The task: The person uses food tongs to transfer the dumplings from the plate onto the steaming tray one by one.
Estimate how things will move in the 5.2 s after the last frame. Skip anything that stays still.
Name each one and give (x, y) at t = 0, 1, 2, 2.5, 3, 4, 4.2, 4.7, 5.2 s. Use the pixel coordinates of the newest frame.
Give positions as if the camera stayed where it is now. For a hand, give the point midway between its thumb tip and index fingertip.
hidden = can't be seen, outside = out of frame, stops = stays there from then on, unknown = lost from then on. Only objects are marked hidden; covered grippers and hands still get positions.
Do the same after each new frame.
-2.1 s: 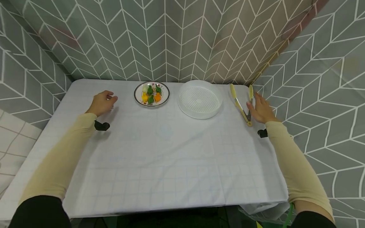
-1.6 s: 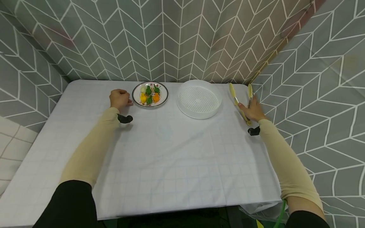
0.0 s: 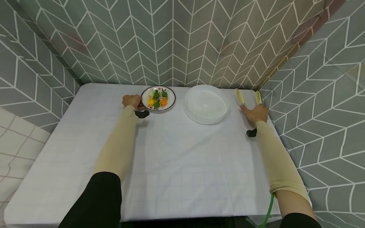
yellow food tongs: (250, 106) (214, 90) (176, 105) (175, 108) (174, 107) (182, 98) (185, 97) (200, 94) (210, 100)
orange dumpling: (164, 102) (164, 102) (164, 102) (164, 102) (164, 102) (170, 91) (172, 89) (187, 86) (198, 91)
right hand: (251, 106) (212, 94) (177, 109) (174, 113) (174, 112) (180, 100) (182, 98) (197, 96) (208, 100)

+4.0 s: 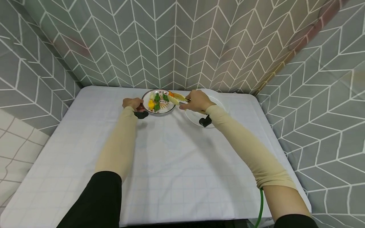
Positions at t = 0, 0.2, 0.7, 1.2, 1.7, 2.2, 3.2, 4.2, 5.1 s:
yellow food tongs: (184, 101) (186, 100) (201, 97) (210, 103) (210, 105) (208, 107) (212, 111) (186, 96) (176, 101)
orange dumpling: (171, 94) (174, 92) (188, 89) (199, 95) (199, 97) (197, 99) (196, 103) stops
right hand: (181, 103) (184, 101) (198, 99) (208, 103) (207, 106) (206, 108) (211, 111) (184, 101) (174, 105)

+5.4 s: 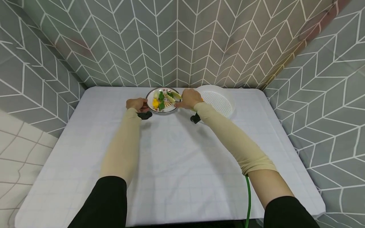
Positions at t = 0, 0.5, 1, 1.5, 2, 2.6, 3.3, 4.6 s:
yellow food tongs: (180, 99) (180, 100) (192, 90) (215, 88) (222, 100) (219, 105) (221, 107) (200, 98)
green dumpling: (171, 94) (170, 93) (180, 82) (202, 81) (210, 93) (209, 99) (209, 102) (209, 102)
right hand: (178, 105) (178, 103) (192, 94) (213, 94) (219, 101) (217, 106) (220, 109) (199, 102)

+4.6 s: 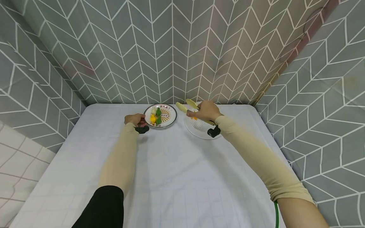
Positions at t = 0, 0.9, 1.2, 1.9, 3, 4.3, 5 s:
yellow food tongs: (194, 111) (172, 126) (171, 127) (173, 126) (172, 125) (201, 110) (218, 110)
green dumpling: (159, 121) (159, 121) (159, 121) (160, 120) (161, 119) (190, 103) (207, 103)
right hand: (193, 115) (171, 131) (170, 132) (172, 130) (170, 130) (199, 115) (215, 112)

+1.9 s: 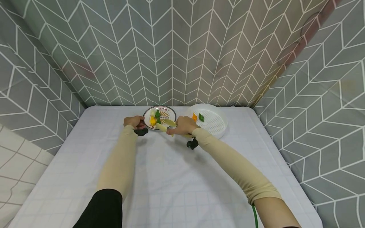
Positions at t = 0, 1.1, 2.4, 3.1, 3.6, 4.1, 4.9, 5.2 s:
yellow food tongs: (172, 128) (171, 127) (200, 112) (218, 113) (220, 121) (220, 122) (226, 112) (219, 108)
green dumpling: (160, 122) (161, 121) (189, 105) (207, 105) (209, 115) stops
right hand: (171, 132) (169, 132) (198, 117) (214, 114) (218, 122) (219, 126) (225, 117) (216, 113)

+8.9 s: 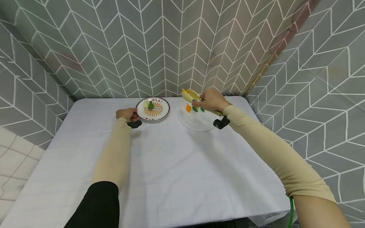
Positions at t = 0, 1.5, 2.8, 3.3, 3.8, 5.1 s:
yellow food tongs: (199, 101) (203, 121) (195, 98) (171, 109) (163, 115) (164, 112)
yellow dumpling: (185, 92) (192, 116) (189, 116) (189, 116) (189, 116) hidden
right hand: (197, 106) (201, 124) (192, 102) (169, 112) (162, 119) (162, 116)

